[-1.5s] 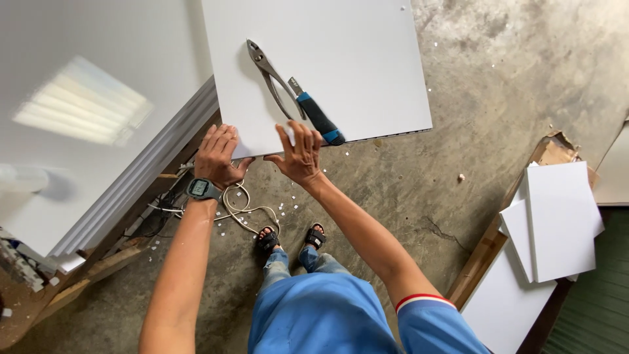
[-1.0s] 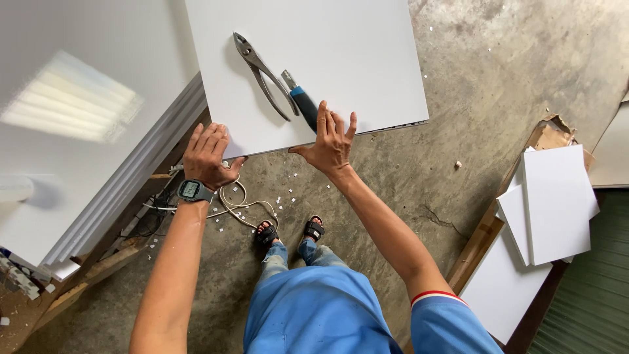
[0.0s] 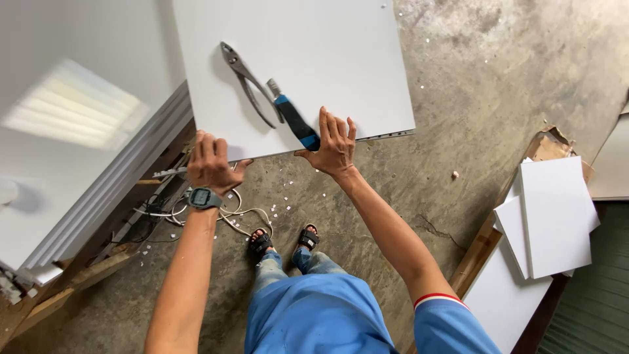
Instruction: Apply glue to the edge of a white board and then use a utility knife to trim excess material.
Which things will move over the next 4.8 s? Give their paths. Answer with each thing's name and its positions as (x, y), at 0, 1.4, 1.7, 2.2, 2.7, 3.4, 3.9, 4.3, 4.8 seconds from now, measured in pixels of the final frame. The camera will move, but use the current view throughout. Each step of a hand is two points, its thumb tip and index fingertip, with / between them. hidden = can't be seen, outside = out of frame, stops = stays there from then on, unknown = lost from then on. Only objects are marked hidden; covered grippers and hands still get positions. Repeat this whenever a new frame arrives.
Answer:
thin grey edge strip: (280, 154) (257, 148) (254, 147) (257, 145) (255, 148) (259, 148) (265, 151) (264, 153) (269, 147)
left hand: (250, 157)/(221, 146) (219, 155)/(187, 147) (220, 152)/(187, 145) (223, 147)/(196, 134) (221, 152)/(205, 134) (230, 153)/(214, 133) (353, 135)/(339, 94) (353, 137)/(336, 102) (356, 137)/(345, 99)
right hand: (293, 154)/(325, 112) (376, 136)/(383, 106) (380, 131)/(384, 104) (360, 131)/(385, 107) (365, 130)/(387, 112) (380, 130)/(389, 112) (381, 128)/(389, 112) (375, 134)/(354, 120) (388, 127)/(396, 115)

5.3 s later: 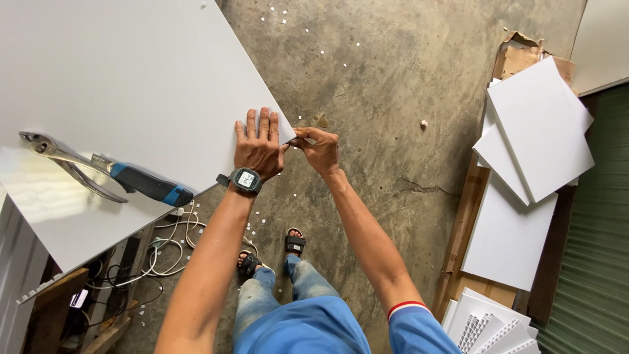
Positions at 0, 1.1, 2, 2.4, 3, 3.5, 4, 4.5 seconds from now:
thin grey edge strip: (162, 216) (206, 182) (204, 182) (192, 203) (155, 253) (168, 271) (194, 278) (173, 295)
left hand: (285, 147)/(273, 114) (121, 231)/(99, 206) (128, 217)/(116, 192) (200, 211)/(207, 202) (163, 247)/(144, 260) (90, 306)/(79, 344) (111, 326)/outside (143, 311)/(128, 330)
right hand: (292, 139)/(294, 130) (325, 133)/(337, 123) (204, 202)/(238, 162) (227, 226)/(224, 189) (157, 142)/(125, 120) (132, 169)/(103, 150) (95, 223)/(45, 218) (86, 230)/(36, 225)

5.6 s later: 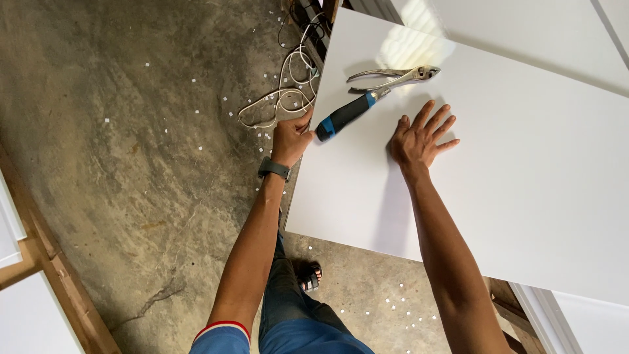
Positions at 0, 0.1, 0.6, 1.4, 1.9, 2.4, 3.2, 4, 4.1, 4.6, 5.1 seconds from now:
thin grey edge strip: (313, 108) (314, 105) (314, 98) (317, 101) (315, 94) (313, 113) (308, 132) (308, 128) (307, 129) (310, 114) (319, 90)
left hand: (310, 133)/(310, 107) (311, 136)/(310, 108) (306, 146)/(307, 119) (308, 62)/(294, 51) (308, 83)/(310, 76) (300, 129)/(301, 108) (311, 221)/(293, 198) (310, 214)/(294, 203) (311, 213)/(293, 202) (307, 212)/(294, 206) (321, 151)/(306, 116)
right hand: (405, 119)/(433, 103) (406, 116)/(434, 100) (409, 106)/(437, 93) (411, 99)/(437, 81) (412, 94)/(438, 77) (417, 98)/(444, 79) (423, 98)/(448, 80) (419, 94)/(446, 77) (419, 94)/(445, 76) (412, 96)/(439, 80) (409, 98)/(434, 84)

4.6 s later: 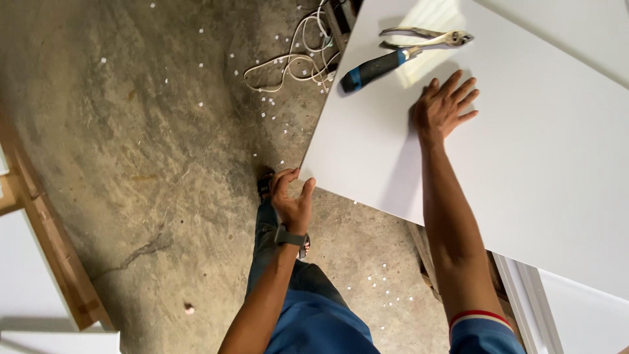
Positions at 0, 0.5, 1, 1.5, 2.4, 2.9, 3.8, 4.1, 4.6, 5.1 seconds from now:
blue and black utility knife: (378, 68) (378, 68) (383, 61) (383, 59) (387, 89) (466, 145) (471, 136) (459, 150) stops
thin grey edge strip: (335, 77) (395, 23) outside outside (389, 36) (390, 38) (403, 66) (396, 65) (433, 19) (418, 88)
metal pliers: (429, 39) (429, 39) (429, 39) (429, 39) (432, 78) (440, 93) stops
left hand: (312, 179)/(299, 171) (333, 122)/(325, 82) (350, 73)/(348, 25) (360, 64)/(356, 9) (369, 60)/(365, 3) (366, 57)/outside (352, 60)/(351, 42) (354, 67)/(352, 27) (332, 134)/(342, 107) (318, 180)/(318, 146)
right hand: (434, 82)/(461, 72) (430, 85)/(454, 77) (425, 90)/(451, 80) (429, 94)/(454, 80) (379, 114)/(395, 108) (448, 156)/(464, 163) (451, 147)/(472, 148) (438, 162)/(472, 158) (392, 183)/(419, 181) (391, 170)/(418, 172)

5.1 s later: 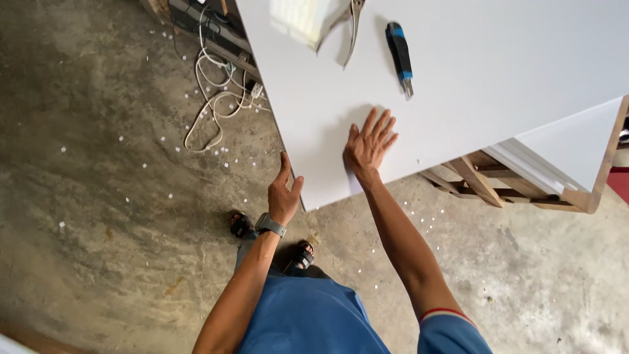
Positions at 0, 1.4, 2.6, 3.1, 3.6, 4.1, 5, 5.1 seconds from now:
thin grey edge strip: (268, 103) (332, 198) outside outside outside outside outside outside
left hand: (302, 179)/(282, 152) (309, 221)/(307, 201) (265, 50)/(268, 47) (168, 30)/(174, 46) outside outside outside outside
right hand: (354, 124)/(378, 107) (358, 137)/(380, 121) (345, 66)/(349, 50) outside outside outside outside outside

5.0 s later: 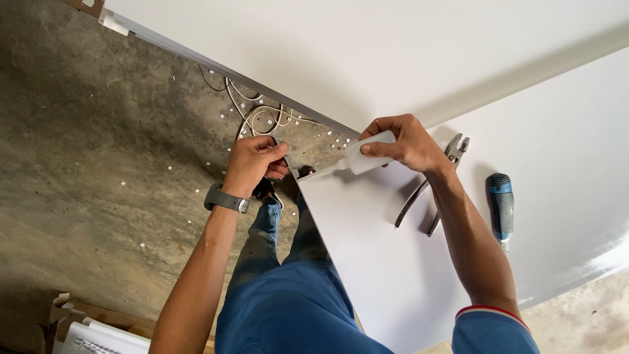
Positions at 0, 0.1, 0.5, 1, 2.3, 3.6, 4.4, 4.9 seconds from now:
translucent glue bottle: (369, 153) (364, 161) (353, 201) (345, 230) (332, 253) (338, 206) (364, 170) (368, 170)
thin grey edge strip: (327, 251) (312, 276) outside outside outside outside (288, 323) (321, 299)
left hand: (284, 145)/(283, 153) (281, 152)/(280, 160) (274, 177)/(273, 184) (270, 193)/(270, 198) (266, 204)/(268, 208) (259, 165)/(262, 175) (276, 85)/(279, 98) (272, 78)/(276, 91)
right hand: (362, 150)/(365, 144) (359, 157)/(361, 149) (353, 185)/(357, 176) (352, 205)/(357, 195) (344, 208)/(351, 209) (361, 174)/(352, 158) (375, 146)/(383, 138) (370, 149)/(380, 141)

